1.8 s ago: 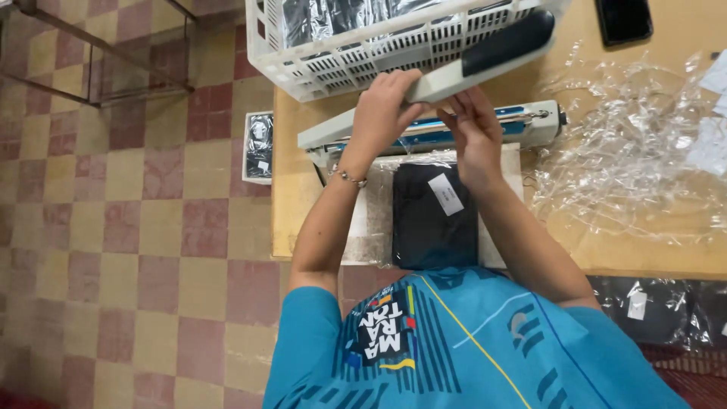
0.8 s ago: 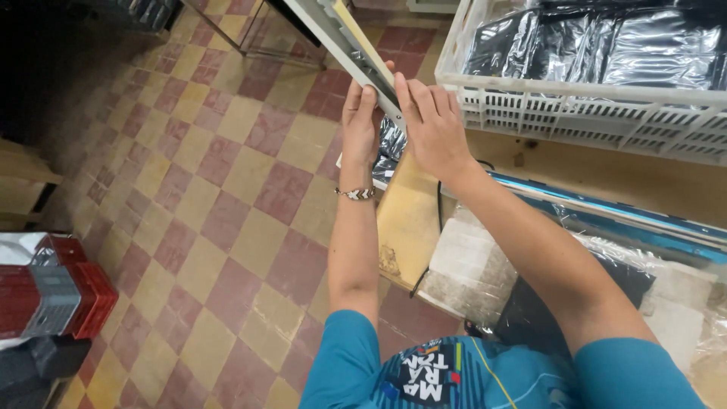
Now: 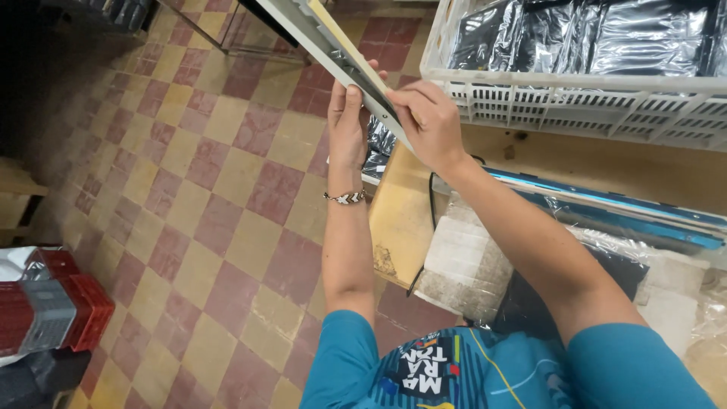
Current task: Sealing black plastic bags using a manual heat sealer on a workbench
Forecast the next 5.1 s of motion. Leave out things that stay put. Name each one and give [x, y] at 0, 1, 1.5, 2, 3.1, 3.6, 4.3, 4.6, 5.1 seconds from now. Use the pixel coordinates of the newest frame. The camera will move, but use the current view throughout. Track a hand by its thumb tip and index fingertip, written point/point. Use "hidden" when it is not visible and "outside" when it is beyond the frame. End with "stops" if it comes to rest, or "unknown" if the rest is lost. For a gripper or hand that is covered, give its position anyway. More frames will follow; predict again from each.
heat sealer lever with black handle: [341, 55] [357, 70] [367, 81] [359, 69] [475, 98] [627, 195] [642, 194] stops
black item in clear plastic bag: [562, 293] [562, 293] [562, 293] [562, 293] [558, 302] [558, 309] [550, 306] stops
left hand: [354, 86]/[362, 65] [358, 84]/[360, 58] [360, 83]/[363, 57] [360, 82]/[364, 63] [467, 141]/[479, 117] [579, 199]/[591, 180] [537, 234]/[537, 233] [528, 220]/[527, 220] [531, 227]/[529, 222]
right hand: [397, 98]/[388, 95] [343, 28]/[364, 43] [403, 99]/[406, 100] [437, 151]/[448, 151] [628, 250]/[627, 255] [627, 267]/[621, 265] [617, 251]/[618, 245] [622, 245]/[621, 239] [561, 230]/[561, 231]

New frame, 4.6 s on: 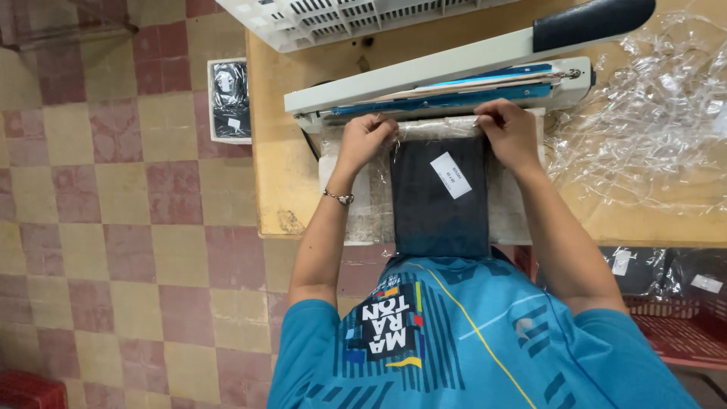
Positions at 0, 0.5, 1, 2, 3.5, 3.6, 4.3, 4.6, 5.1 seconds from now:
black item in clear plastic bag: [441, 194] [435, 191] [429, 192] [425, 200] [442, 161] [446, 154] [443, 147] [441, 134] [439, 137]
left hand: [395, 126]/[396, 126] [394, 133]/[390, 130] [471, 204]/[462, 158] [450, 189]/[433, 150] [425, 97]/[442, 92] [415, 96]/[427, 92] [391, 73]/[386, 74] [482, 171]/[466, 120] [475, 169]/[464, 119]
right hand: [478, 117]/[475, 112] [426, 124]/[428, 124] [410, 127]/[421, 125] [419, 129]/[427, 127] [461, 97]/[465, 99] [470, 94]/[478, 99] [484, 83]/[498, 98] [490, 84]/[503, 98] [482, 91]/[485, 91]

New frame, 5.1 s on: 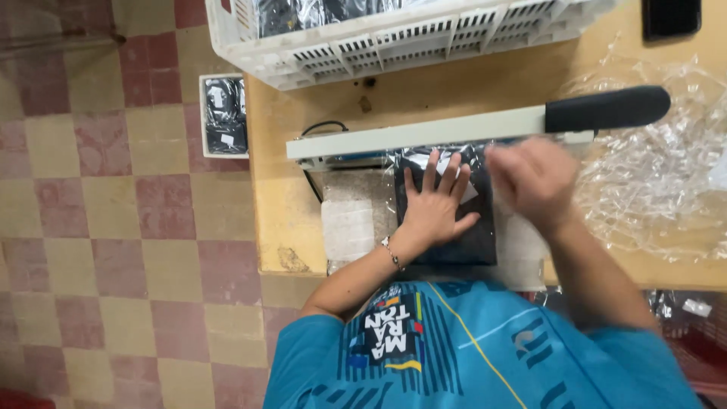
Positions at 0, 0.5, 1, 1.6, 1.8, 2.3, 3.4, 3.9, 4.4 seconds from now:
heat sealer lever with black handle: [477, 127] [453, 133] [445, 133] [438, 133] [442, 133] [447, 133] [446, 137] [441, 138] [437, 139]
left hand: [477, 218]/[466, 169] [474, 215]/[466, 169] [469, 217]/[463, 170] [399, 211]/[385, 211] [390, 209]/[386, 211] [388, 206]/[387, 213] [428, 196]/[421, 185] [426, 195]/[416, 181] [422, 194]/[413, 182]
right hand: [488, 158]/[491, 158] [452, 106]/[478, 109] [447, 114]/[469, 111] [437, 123]/[467, 113] [440, 123]/[470, 112] [438, 131]/[474, 109] stops

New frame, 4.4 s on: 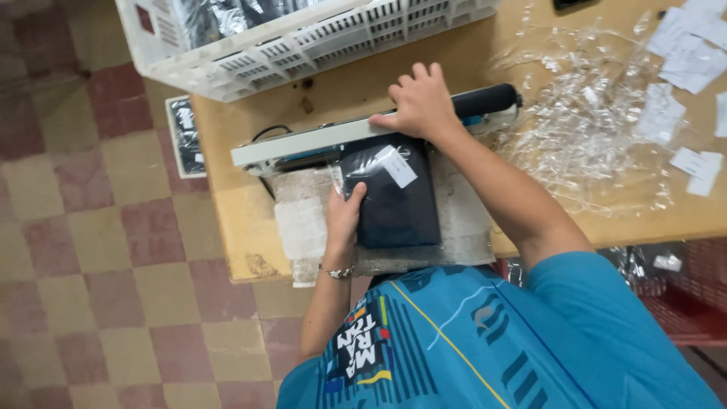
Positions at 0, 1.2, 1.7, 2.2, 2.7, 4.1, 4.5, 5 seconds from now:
heat sealer lever with black handle: [375, 128] [384, 126] [382, 118] [382, 111] stops
black item in clear plastic bag: [390, 192] [405, 214] [381, 234] [463, 231] [671, 346] hidden hidden hidden
left hand: [362, 182]/[356, 173] [390, 213]/[377, 200] [372, 258]/[350, 238] [427, 245]/[421, 214] [485, 255]/[490, 241] [373, 224]/[366, 215] [288, 245]/[280, 238] [273, 92]/[274, 90]
right hand: [368, 121]/[401, 100] [369, 119]/[401, 99] [353, 162]/[354, 146] [484, 271]/[504, 244] [687, 352]/[692, 336] [511, 164]/[515, 150] [403, 108]/[414, 104] [569, 154]/[567, 147]

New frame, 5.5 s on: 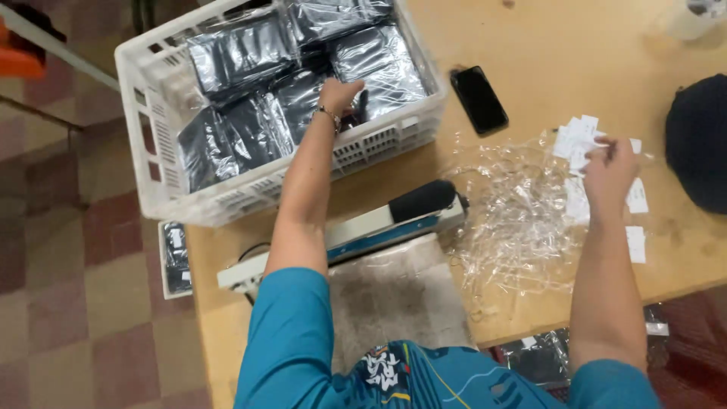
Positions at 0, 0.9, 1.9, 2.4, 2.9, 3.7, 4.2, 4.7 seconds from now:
black item in clear plastic bag: [375, 74] [319, 132] [362, 342] [364, 338] [371, 345] [356, 353] [355, 356] [363, 345]
small white paper label: [634, 236] [634, 236] [609, 240] [612, 235] [465, 278] [339, 263] [383, 325] [377, 301]
left hand: [363, 82]/[346, 91] [301, 195]/[276, 172] [306, 294]/[309, 296] [304, 294]/[309, 299] [335, 301]/[324, 293] [329, 305]/[326, 309] [331, 300]/[328, 295] [311, 299]/[307, 298]
right hand: [602, 161]/[598, 140] [446, 261]/[474, 178] [611, 246]/[622, 238] [622, 244]/[634, 245] [464, 284]/[456, 262] [342, 263]/[346, 261] [332, 297]/[351, 317] [380, 278]/[388, 274]

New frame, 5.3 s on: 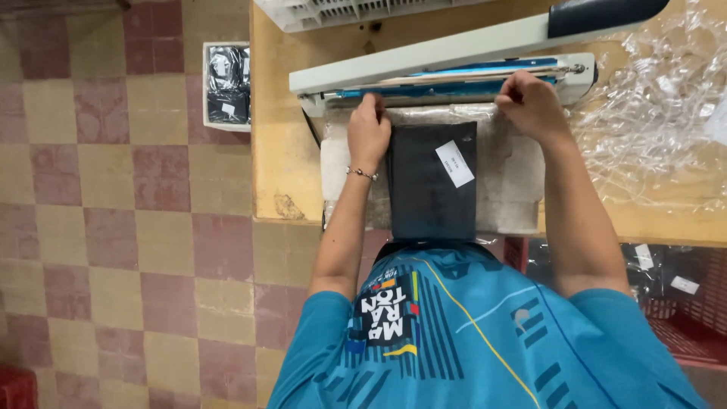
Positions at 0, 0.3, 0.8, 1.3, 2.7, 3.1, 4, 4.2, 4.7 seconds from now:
heat sealer lever with black handle: [479, 44] [479, 44] [479, 44] [479, 44] [479, 44] [479, 44] [452, 70] [448, 71] [448, 74]
black item in clear plastic bag: [433, 180] [432, 178] [432, 172] [429, 160] [430, 148] [429, 147] stops
left hand: [384, 113]/[381, 106] [385, 124]/[373, 126] [375, 117]/[373, 122] [379, 105]/[374, 104] [473, 146]/[461, 101] [468, 146]/[462, 94] [470, 145]/[463, 98] stops
right hand: [494, 102]/[500, 98] [488, 91]/[490, 107] [485, 100]/[484, 106] [494, 90]/[495, 93] [495, 76]/[498, 79] [497, 75]/[503, 84] [451, 41]/[478, 46] [449, 45]/[477, 49] [450, 47]/[475, 53]

